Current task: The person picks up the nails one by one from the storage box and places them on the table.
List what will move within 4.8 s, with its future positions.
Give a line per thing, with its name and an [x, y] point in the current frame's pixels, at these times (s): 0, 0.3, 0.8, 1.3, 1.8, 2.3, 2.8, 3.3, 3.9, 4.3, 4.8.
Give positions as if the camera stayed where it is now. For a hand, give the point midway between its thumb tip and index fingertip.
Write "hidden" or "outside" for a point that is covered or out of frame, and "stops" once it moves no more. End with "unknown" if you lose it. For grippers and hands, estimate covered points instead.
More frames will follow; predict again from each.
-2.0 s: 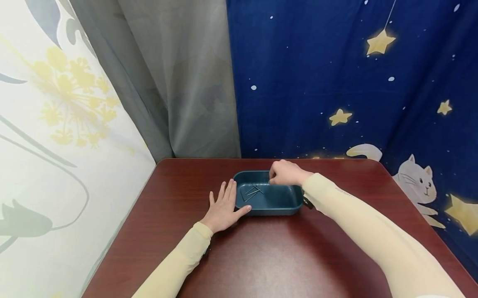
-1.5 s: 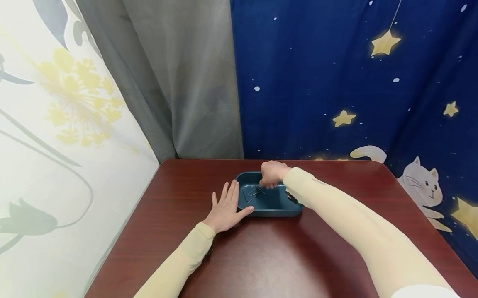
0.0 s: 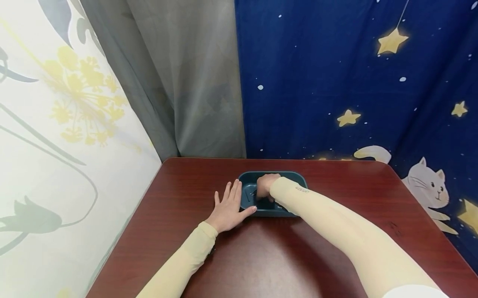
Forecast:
right hand: [257, 199] [257, 201] [256, 202] [255, 198] [264, 199] [277, 194] [299, 186] [322, 188] [334, 198] [336, 202] [339, 205]

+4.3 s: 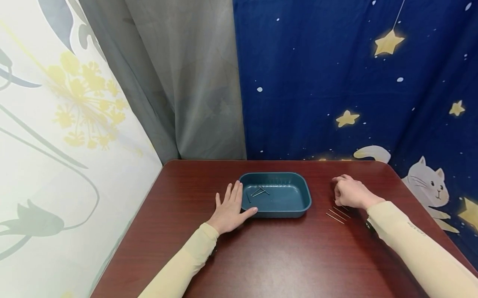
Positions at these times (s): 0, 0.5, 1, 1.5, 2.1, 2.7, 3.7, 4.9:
left hand: [244, 196] [244, 196] [244, 196] [245, 196] [242, 182] [245, 192] [247, 196] [254, 204]
right hand: [336, 202] [339, 205] [341, 206] [337, 204] [316, 187] [295, 188] [295, 191] [295, 192]

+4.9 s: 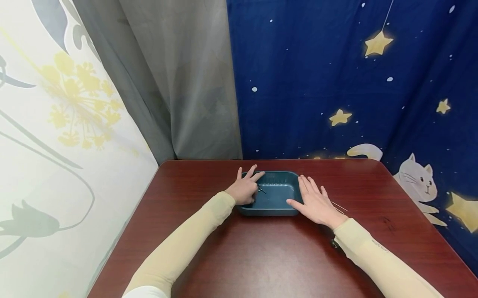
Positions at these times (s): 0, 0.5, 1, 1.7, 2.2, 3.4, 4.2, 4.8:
left hand: [250, 201] [251, 200] [240, 193] [211, 199] [207, 206] [218, 189] [251, 188] [253, 194]

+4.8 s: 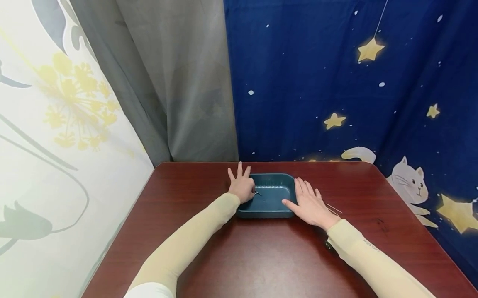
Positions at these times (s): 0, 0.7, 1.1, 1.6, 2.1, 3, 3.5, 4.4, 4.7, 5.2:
thin metal nail: [254, 194] [254, 195] [251, 191] [246, 186] [241, 180] [210, 193] [206, 203] [203, 207] [203, 207] hidden
left hand: [249, 195] [250, 196] [250, 193] [248, 189] [234, 183] [203, 197] [198, 206] [202, 201] [218, 188] [241, 187]

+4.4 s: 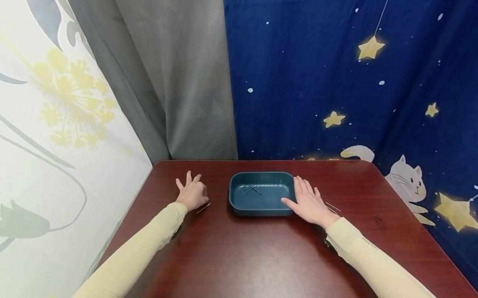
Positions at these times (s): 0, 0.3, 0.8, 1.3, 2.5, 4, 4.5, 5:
thin metal nail: [256, 190] [256, 190] [256, 190] [256, 190] [255, 191] [211, 202] [209, 208] [209, 209]
left hand: [201, 200] [217, 186] [240, 185] [252, 191] [248, 192] [204, 205] stops

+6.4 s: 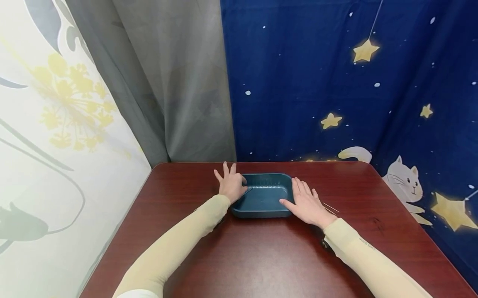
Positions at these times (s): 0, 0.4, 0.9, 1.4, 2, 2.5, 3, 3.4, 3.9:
thin metal nail: hidden hidden hidden hidden hidden hidden [234, 188] [220, 192] [212, 210]
left hand: [243, 186] [244, 190] [242, 191] [244, 193] [244, 193] [240, 192] [225, 193] [211, 198] [202, 215]

